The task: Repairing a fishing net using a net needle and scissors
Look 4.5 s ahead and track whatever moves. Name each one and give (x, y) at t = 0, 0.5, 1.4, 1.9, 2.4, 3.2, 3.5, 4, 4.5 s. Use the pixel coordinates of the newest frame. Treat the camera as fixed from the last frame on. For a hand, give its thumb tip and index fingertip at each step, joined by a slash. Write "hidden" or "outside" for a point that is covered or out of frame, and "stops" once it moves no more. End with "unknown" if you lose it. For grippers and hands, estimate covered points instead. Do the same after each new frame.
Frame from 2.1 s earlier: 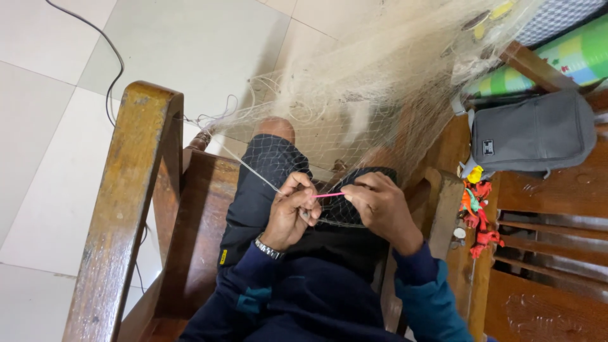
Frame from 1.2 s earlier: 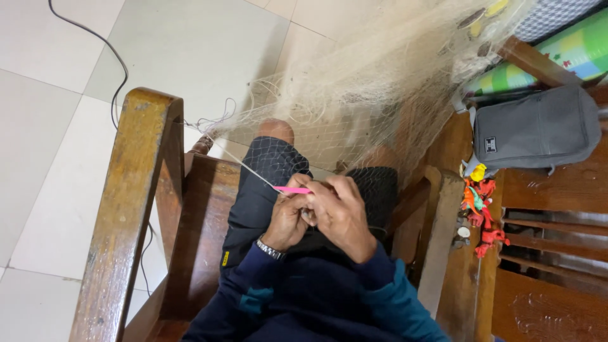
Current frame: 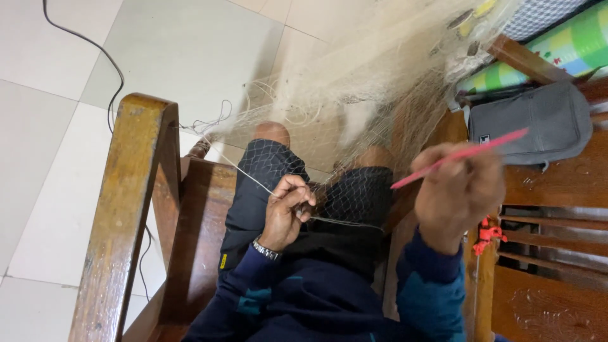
pink net needle: (460, 157) (465, 99) (211, 213) (156, 232) (156, 245) (164, 272) (160, 274) (159, 274) (165, 273)
pale mesh fishing net: (351, 122) (356, 124) (366, 127) (360, 126) (363, 126) (360, 126) stops
left hand: (304, 189)/(302, 186) (306, 192)/(300, 190) (321, 199)/(319, 191) (320, 201)/(316, 197) (322, 201)/(321, 194) (305, 196)/(314, 199) (307, 205)/(307, 197) (311, 201)/(307, 197) (306, 199)/(309, 206)
right hand: (445, 157)/(443, 158) (471, 94)/(469, 100) (225, 219)/(214, 222) (165, 234)/(156, 226) (164, 248)/(151, 239) (174, 274)/(161, 267) (168, 278)/(158, 272) (168, 275)/(160, 272) (171, 277)/(172, 275)

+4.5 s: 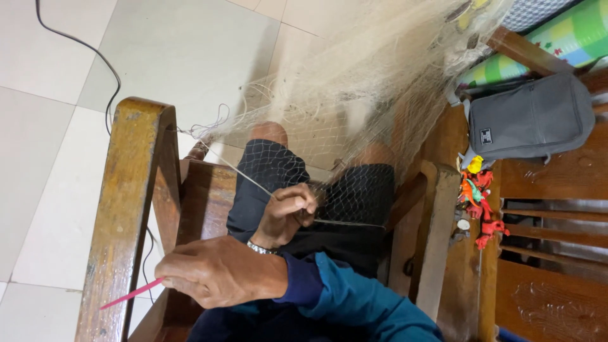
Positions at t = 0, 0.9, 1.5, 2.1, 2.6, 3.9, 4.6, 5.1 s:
pink net needle: (161, 279) (333, 189) (299, 193) (458, 75) (436, 128) (284, 218) (262, 201) (262, 206)
left hand: (304, 199)/(307, 206) (298, 187)/(303, 188) (305, 195)/(303, 193) (303, 190)/(302, 196) (281, 183)/(284, 172) (291, 214)/(305, 213) (271, 202)/(278, 206) (277, 209)/(279, 209)
right hand: (167, 283)/(168, 281) (343, 188)/(338, 184) (295, 196)/(291, 186) (464, 69)/(463, 71) (447, 124)/(439, 128) (300, 230)/(294, 228) (452, 249)/(462, 248) (436, 269)/(445, 260)

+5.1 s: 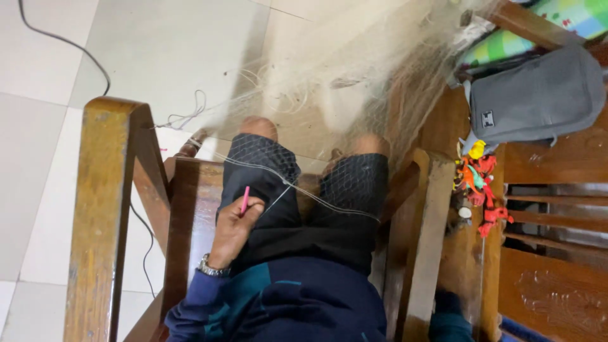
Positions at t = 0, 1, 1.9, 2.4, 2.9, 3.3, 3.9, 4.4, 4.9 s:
pink net needle: (244, 203) (225, 227) (226, 230) (195, 208) (209, 214) (223, 212) (316, 207) (319, 254) (317, 255)
black-handled scissors: hidden (311, 217) (317, 204) (267, 241) (245, 237) (253, 237) (229, 242) stops
pale mesh fishing net: (347, 108) (347, 108) (347, 108) (347, 108) (347, 108) (347, 108) (347, 108) (343, 120) (343, 122)
left hand: (259, 206)/(262, 206) (251, 228)/(246, 236) (252, 231)/(246, 241) (216, 210)/(217, 205) (230, 215)/(233, 210) (237, 209)/(247, 206) (282, 232)/(283, 213) (285, 213)/(281, 204) (288, 211)/(288, 208)
right hand: (433, 259)/(442, 249) (325, 241)/(301, 230) (315, 226)/(308, 213) (270, 274)/(272, 236) (268, 257)/(253, 230) (270, 247)/(265, 230) (319, 213)/(318, 214) (325, 254)/(324, 255) (323, 257)/(320, 254)

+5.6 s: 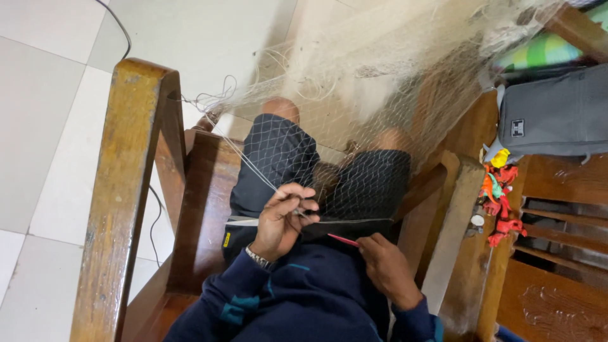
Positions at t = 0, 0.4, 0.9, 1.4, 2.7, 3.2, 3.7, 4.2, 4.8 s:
pink net needle: (353, 243) (360, 251) (288, 223) (491, 214) (419, 244) stops
black-handled scissors: (251, 222) (251, 222) (251, 222) (251, 222) (251, 222) (251, 222) (245, 213) (330, 246) (380, 252)
left hand: (297, 199)/(303, 191) (297, 200)/(301, 186) (297, 197)/(300, 190) (297, 197)/(300, 191) (301, 184)/(301, 176) (298, 186)/(299, 177) (298, 184)/(301, 176) (297, 184)/(299, 177) (308, 202)/(313, 191)
right hand: (361, 248)/(355, 247) (368, 255)/(361, 249) (302, 232)/(288, 211) (485, 229)/(496, 214) (347, 271)/(335, 264) (285, 232)/(284, 221) (285, 231)/(288, 228) (346, 258)/(333, 243) (377, 281)/(349, 260)

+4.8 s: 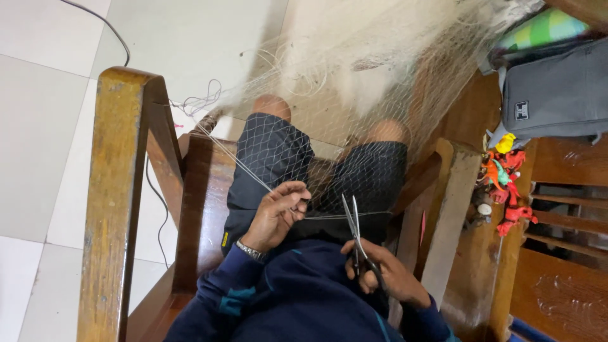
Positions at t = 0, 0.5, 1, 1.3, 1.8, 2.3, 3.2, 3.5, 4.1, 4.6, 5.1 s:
black-handled scissors: (358, 242) (348, 244) (332, 247) (338, 244) (329, 243) (320, 236) (318, 219) (318, 216) (317, 214) (320, 215) (351, 225)
pale mesh fishing net: (367, 105) (361, 106) (357, 105) (358, 104) (357, 103) (354, 104) (344, 106) stops
left hand: (299, 196)/(304, 185) (301, 196)/(307, 190) (307, 194)/(311, 190) (299, 190)/(300, 194) (293, 187)/(298, 188) (293, 188)/(299, 190) (293, 186)/(300, 192) (295, 187)/(298, 193) (296, 189)/(297, 192) (297, 189)/(300, 191) (292, 186)/(294, 188)
right hand: (366, 272)/(342, 253) (358, 279)/(336, 256) (354, 274)/(326, 264) (356, 273)/(329, 261) (337, 277)/(322, 256) (316, 273)/(322, 242) (317, 246)/(328, 219) (321, 243)/(330, 212) (323, 238)/(332, 210) (328, 234)/(331, 207) (341, 247)/(348, 224)

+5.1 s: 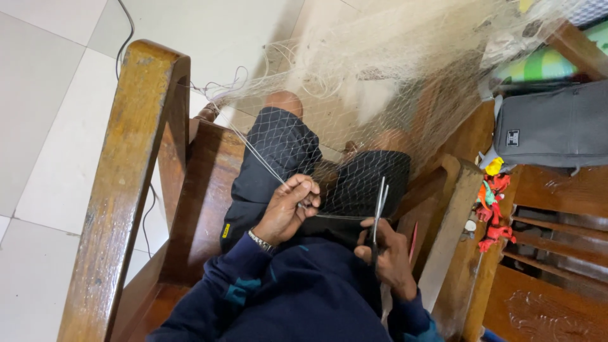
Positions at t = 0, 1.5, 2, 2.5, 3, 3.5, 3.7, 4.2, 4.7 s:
black-handled scissors: (375, 226) (325, 227) (371, 252) (356, 247) (343, 236) (337, 235) (335, 227) stops
pale mesh fishing net: (371, 112) (369, 111) (382, 112) (386, 112) (380, 111) (375, 111) stops
left hand: (310, 184)/(311, 186) (308, 186)/(313, 188) (314, 187)/(315, 188) (329, 191)/(328, 190) (321, 187)/(322, 194) (319, 186)/(321, 194) (319, 187)/(324, 190) (318, 187)/(321, 195) (315, 184)/(318, 190)
right hand: (355, 248)/(360, 226) (334, 243)/(312, 247) (380, 279)/(350, 273) (365, 271)/(338, 268) (352, 255)/(326, 257) (345, 255)/(323, 258) (340, 245)/(319, 247) (333, 241)/(317, 243) (334, 247)/(318, 245)

